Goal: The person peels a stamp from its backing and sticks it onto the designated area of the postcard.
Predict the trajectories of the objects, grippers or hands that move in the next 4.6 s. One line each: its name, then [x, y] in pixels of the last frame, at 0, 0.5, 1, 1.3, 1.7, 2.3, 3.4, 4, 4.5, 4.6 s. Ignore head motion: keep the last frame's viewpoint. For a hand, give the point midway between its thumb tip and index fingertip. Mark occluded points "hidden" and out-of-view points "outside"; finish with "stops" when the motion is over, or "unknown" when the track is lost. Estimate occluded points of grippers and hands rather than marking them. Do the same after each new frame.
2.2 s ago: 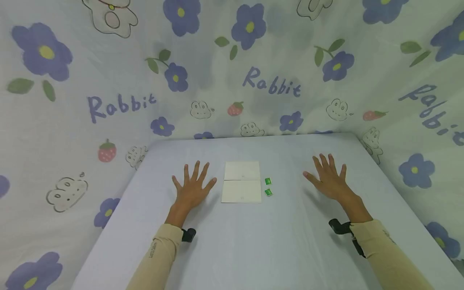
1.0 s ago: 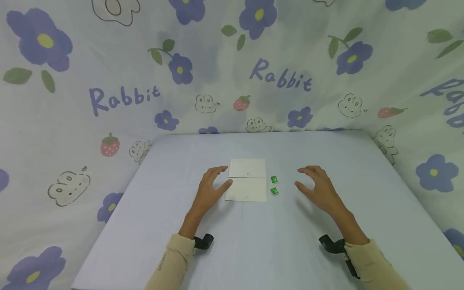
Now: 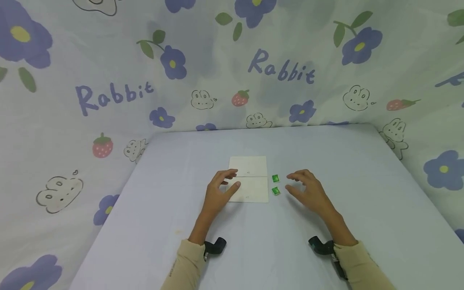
left hand: [231, 177] [235, 178] [241, 180] [243, 181] [245, 181] [254, 183] [260, 185] stops
right hand: [280, 184] [277, 186] [274, 190] [274, 190] [273, 190] [272, 192] [269, 192] [269, 191] stops

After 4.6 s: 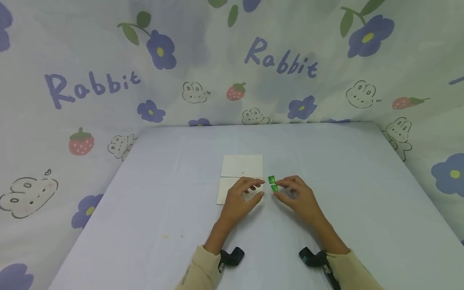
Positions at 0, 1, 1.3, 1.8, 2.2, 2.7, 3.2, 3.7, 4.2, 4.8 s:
left hand: [256, 188] [262, 196] [261, 197] [256, 190] [256, 188] [257, 189] [255, 185] [256, 189] [257, 191] [253, 186]

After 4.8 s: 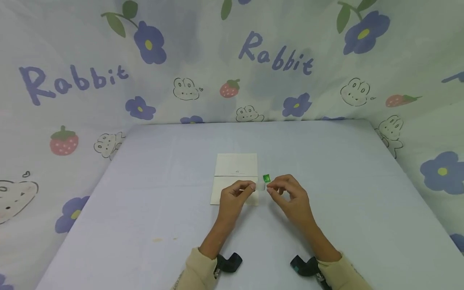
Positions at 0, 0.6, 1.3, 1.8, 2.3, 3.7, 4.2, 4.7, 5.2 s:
small white stamp backing paper: hidden hidden hidden hidden hidden [269, 184] [271, 188] [270, 194] [270, 193]

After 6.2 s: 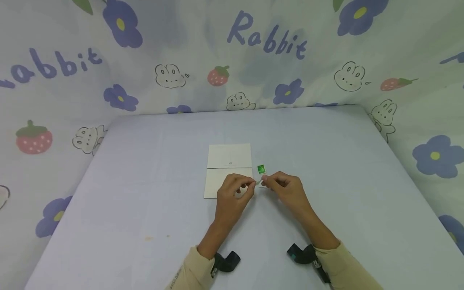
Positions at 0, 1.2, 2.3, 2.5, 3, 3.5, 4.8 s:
left hand: [247, 185] [246, 183] [230, 174] [226, 172] [213, 166] [209, 164] [205, 158]

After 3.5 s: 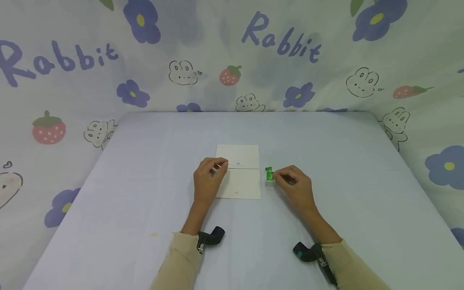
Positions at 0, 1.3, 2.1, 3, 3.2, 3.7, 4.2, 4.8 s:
left hand: [219, 163] [214, 157] stops

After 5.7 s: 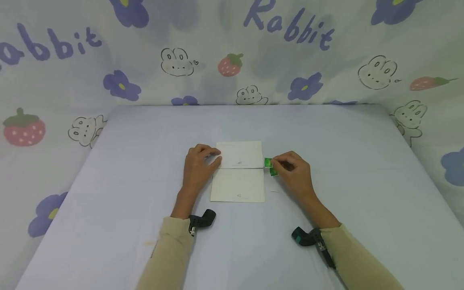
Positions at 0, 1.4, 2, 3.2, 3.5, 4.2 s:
green postage stamp: [268, 163] [262, 149] [258, 146] stops
right hand: [265, 163] [259, 149] [256, 145] [253, 143] [252, 140] [250, 144]

